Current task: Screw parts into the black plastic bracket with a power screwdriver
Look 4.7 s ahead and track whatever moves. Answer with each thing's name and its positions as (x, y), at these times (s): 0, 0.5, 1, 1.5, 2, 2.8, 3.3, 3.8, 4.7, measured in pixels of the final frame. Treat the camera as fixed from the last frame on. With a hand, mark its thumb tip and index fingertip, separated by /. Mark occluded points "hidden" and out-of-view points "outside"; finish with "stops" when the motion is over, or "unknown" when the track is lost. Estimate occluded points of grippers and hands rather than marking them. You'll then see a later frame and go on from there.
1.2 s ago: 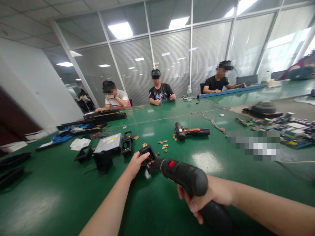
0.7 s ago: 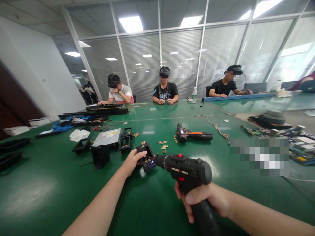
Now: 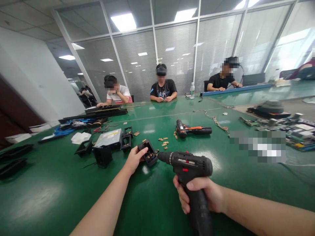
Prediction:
left hand: (149, 147)/(148, 147) (147, 147)/(146, 149) (146, 146)/(147, 147) (147, 146)/(147, 148) (150, 147)/(148, 149) (141, 143)/(147, 147) stops
right hand: (189, 186)/(175, 185) (183, 187)/(175, 185) (185, 183)/(172, 180) (188, 171)/(179, 180) (189, 177)/(180, 181) (185, 184)/(180, 184) (184, 188)/(178, 184) (184, 186)/(178, 183) (182, 188)/(176, 184)

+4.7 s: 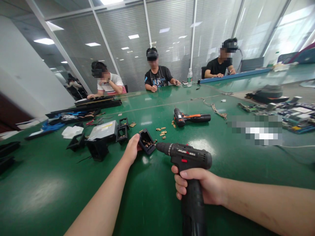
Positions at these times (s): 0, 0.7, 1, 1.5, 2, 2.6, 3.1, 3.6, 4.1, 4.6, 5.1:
black and red cordless power screwdriver: (190, 162) (190, 162) (190, 161) (190, 161) (191, 161) (190, 160) (187, 155) (181, 170) (174, 186) (178, 186) (175, 189)
right hand: (182, 177)/(176, 173) (182, 177)/(174, 172) (182, 177)/(174, 172) (183, 175)/(177, 171) (184, 176)/(177, 171) (184, 176)/(177, 172) (181, 171)/(176, 169) (182, 189)/(184, 178) (187, 186)/(177, 176) (195, 195)/(182, 179) (190, 196)/(171, 171)

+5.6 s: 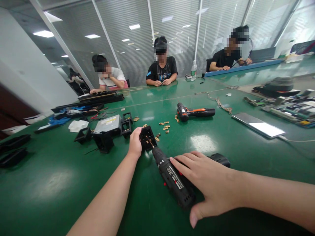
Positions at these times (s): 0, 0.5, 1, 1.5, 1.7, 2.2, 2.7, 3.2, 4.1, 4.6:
right hand: (189, 225)/(168, 161) (183, 230)/(168, 160) (180, 222)/(167, 161) (179, 221)/(167, 158) (179, 223)/(167, 157) (179, 222)/(167, 157) (193, 204)/(172, 158) (192, 184)/(184, 168) stops

